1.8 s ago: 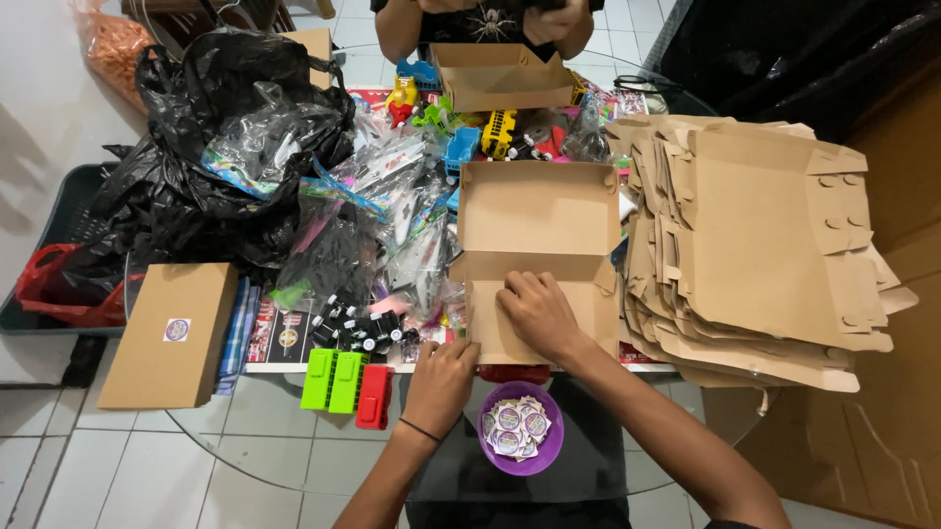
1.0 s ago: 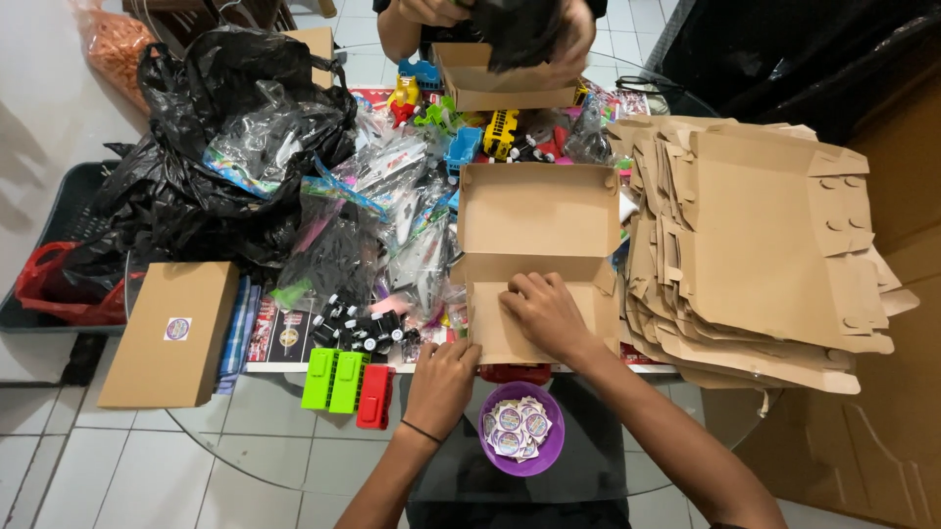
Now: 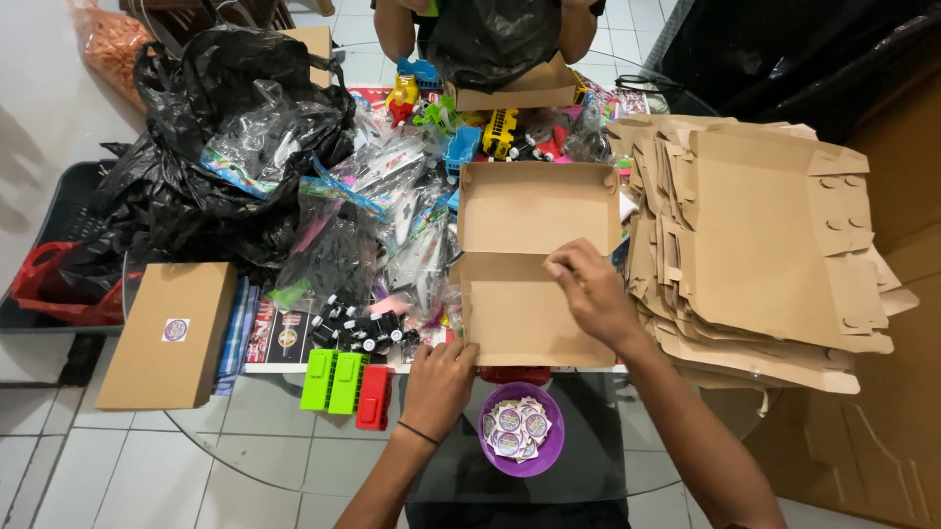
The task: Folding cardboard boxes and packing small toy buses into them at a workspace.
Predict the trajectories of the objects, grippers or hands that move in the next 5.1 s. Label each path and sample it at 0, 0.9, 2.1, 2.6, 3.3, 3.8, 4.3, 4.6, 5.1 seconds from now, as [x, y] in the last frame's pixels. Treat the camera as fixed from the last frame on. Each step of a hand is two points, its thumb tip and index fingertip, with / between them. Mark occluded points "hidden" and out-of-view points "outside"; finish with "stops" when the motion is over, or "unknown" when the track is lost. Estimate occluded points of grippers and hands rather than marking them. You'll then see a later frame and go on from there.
left hand: [472, 367]/[476, 351] [470, 362]/[476, 353] [459, 362]/[470, 354] [458, 363]/[467, 362] [463, 364]/[480, 361] [473, 300]/[432, 275] [472, 307]/[454, 269] [473, 324]/[467, 270] [481, 313]/[482, 281]
right hand: [550, 265]/[545, 269] [518, 285]/[519, 289] [656, 321]/[667, 332] [617, 370]/[613, 322] [608, 357]/[608, 360] [596, 374]/[596, 339] [533, 316]/[531, 289] [464, 297]/[460, 254] [481, 267]/[472, 260]

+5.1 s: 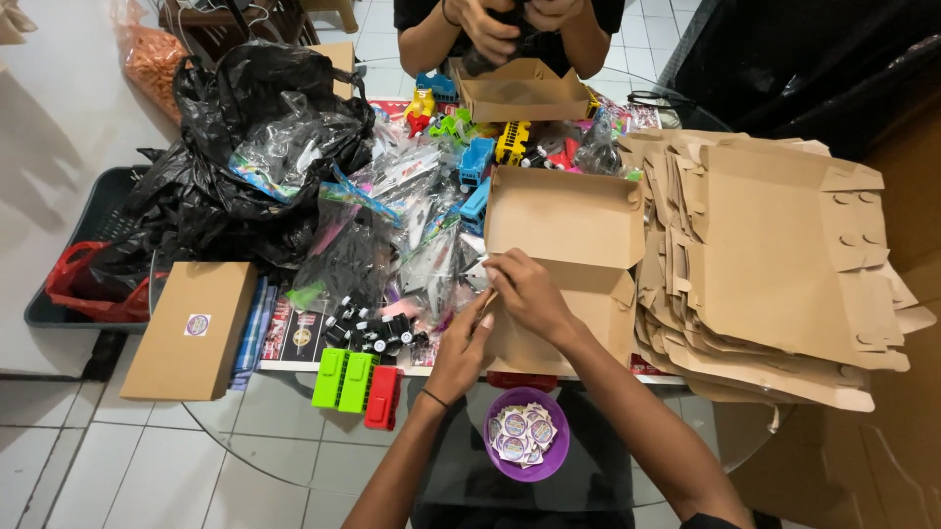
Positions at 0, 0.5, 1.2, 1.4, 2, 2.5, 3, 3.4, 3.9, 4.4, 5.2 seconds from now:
left hand: [490, 316]/[492, 286] [486, 297]/[484, 296] [481, 295]/[487, 296] [486, 294]/[489, 294] [487, 296]/[489, 297] [484, 291]/[489, 292] [489, 293]/[491, 293] [492, 298]/[499, 289] [493, 294]/[492, 277] [501, 294]/[497, 274] [511, 297]/[499, 268]
right hand: [491, 271]/[482, 265] [495, 277]/[490, 262] [492, 288]/[492, 285] [494, 288]/[493, 289] [493, 293]/[494, 295] [498, 291]/[495, 295] [502, 284]/[492, 288] [499, 288]/[496, 287] stops

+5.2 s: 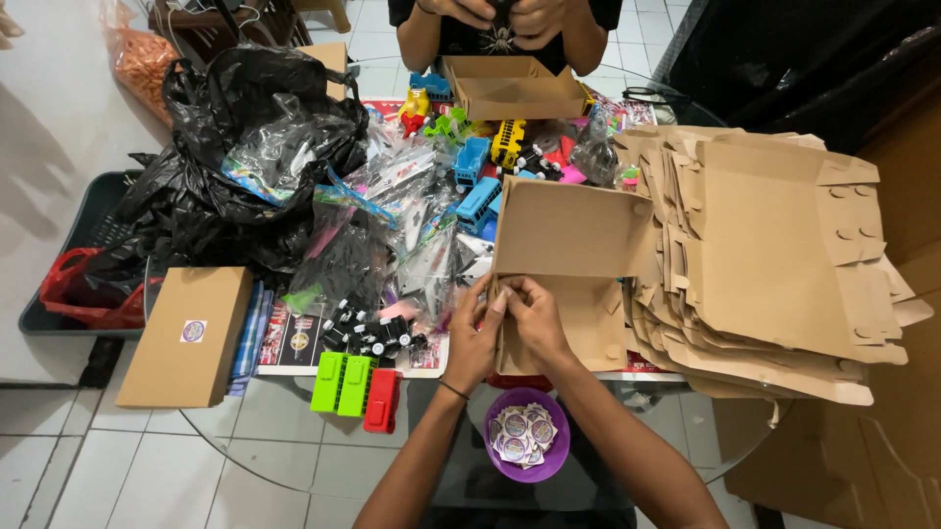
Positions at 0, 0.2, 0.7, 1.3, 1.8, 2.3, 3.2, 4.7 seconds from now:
open brown cardboard box with hinged lid: [566, 278] [560, 277] [555, 276] [549, 275] stops
left hand: [507, 298]/[495, 269] [501, 294]/[487, 271] [486, 298]/[479, 274] [481, 295]/[479, 291] [484, 295]/[480, 308] [511, 294]/[506, 284] [619, 283]/[611, 287] [617, 307]/[614, 304]
right hand: [501, 285]/[494, 281] [497, 289]/[485, 282] [523, 295]/[520, 283] [614, 292]/[629, 286] [616, 289]/[619, 287] [619, 288]/[619, 286] [611, 301]/[615, 278] [622, 292]/[629, 277]

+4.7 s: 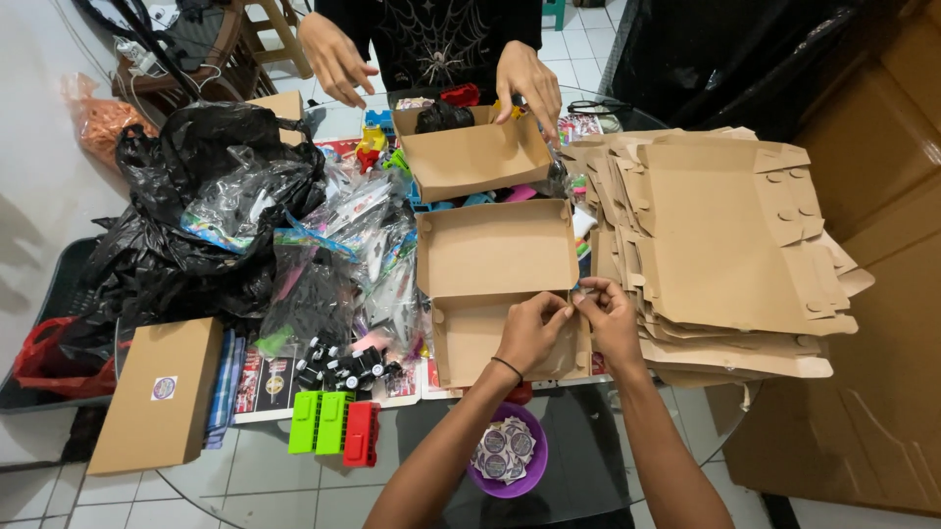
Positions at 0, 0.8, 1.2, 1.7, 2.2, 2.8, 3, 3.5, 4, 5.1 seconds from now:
left hand: [571, 311]/[569, 308] [568, 301]/[570, 297] [566, 301]/[570, 303] [563, 299]/[571, 304] [564, 309]/[560, 298] [450, 307]/[438, 297] [449, 305]/[445, 298] [441, 329]/[438, 301] [435, 309]/[441, 296] [417, 261]/[406, 229]
right hand: [576, 296]/[582, 281] [578, 296]/[580, 282] [580, 296]/[582, 280] [565, 293]/[573, 291] [572, 302]/[575, 295] [573, 300]/[573, 287] [571, 296]/[571, 286] [572, 300]/[575, 285] [575, 293]/[578, 281] [608, 260]/[594, 237]

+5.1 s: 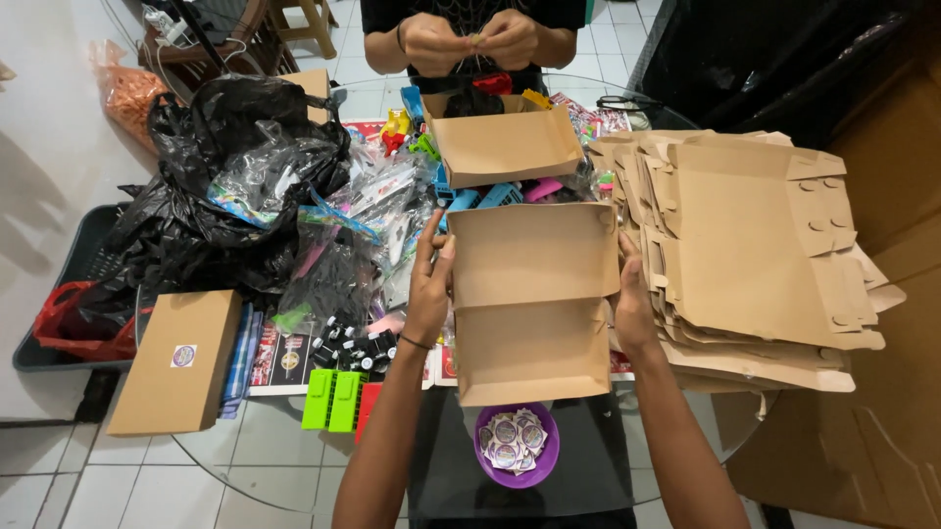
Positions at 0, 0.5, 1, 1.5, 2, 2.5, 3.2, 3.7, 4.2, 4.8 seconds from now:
open brown cardboard box with hinged lid: [532, 303] [533, 314] [533, 311] [529, 307] [540, 303] [547, 301] [533, 307] [537, 305] [537, 321] [538, 326]
left hand: [444, 247]/[434, 215] [446, 244]/[447, 207] [446, 247]/[445, 211] [457, 247]/[455, 212] [462, 250]/[468, 217] [477, 255]/[468, 217] [446, 239]/[453, 222] [433, 210]/[446, 201] [431, 211]/[454, 222] [431, 214]/[452, 229]
right hand: [641, 258]/[625, 234] [642, 244]/[632, 213] [610, 244]/[618, 221] [508, 267]/[500, 253] [477, 246]/[472, 249] [484, 250]/[473, 250] [557, 239]/[556, 227] [635, 200]/[612, 188] [631, 202]/[611, 215] [627, 206]/[613, 223]

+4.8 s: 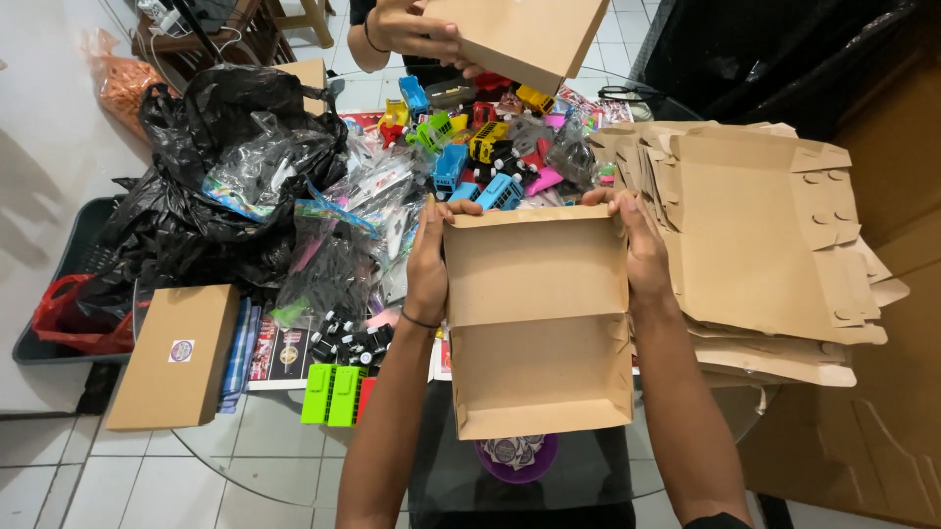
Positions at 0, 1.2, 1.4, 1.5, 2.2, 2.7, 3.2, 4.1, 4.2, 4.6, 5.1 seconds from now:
open brown cardboard box with hinged lid: [538, 319] [524, 285] [524, 292] [523, 292] [510, 297] [524, 302] stops
small black plastic bag: hidden hidden hidden hidden hidden hidden hidden [315, 173] [329, 172] [448, 238] [502, 278]
left hand: [429, 205]/[450, 221] [453, 275]/[453, 264] [465, 286]/[448, 268] [461, 288]/[435, 269] [421, 291]/[400, 266] [249, 205]/[244, 197] [275, 198]/[270, 195] [255, 168]/[250, 182] [265, 167]/[254, 173] [314, 196]/[386, 168] [444, 224]/[443, 196]
right hand: [629, 197]/[614, 214] [571, 256]/[594, 220] [561, 265]/[583, 223] [567, 263]/[579, 224] [480, 236]/[489, 194] [284, 265]/[286, 258] [296, 248]/[299, 238] [410, 218]/[401, 215] [430, 222]/[419, 218] [562, 222]/[548, 212] [595, 230]/[601, 214]

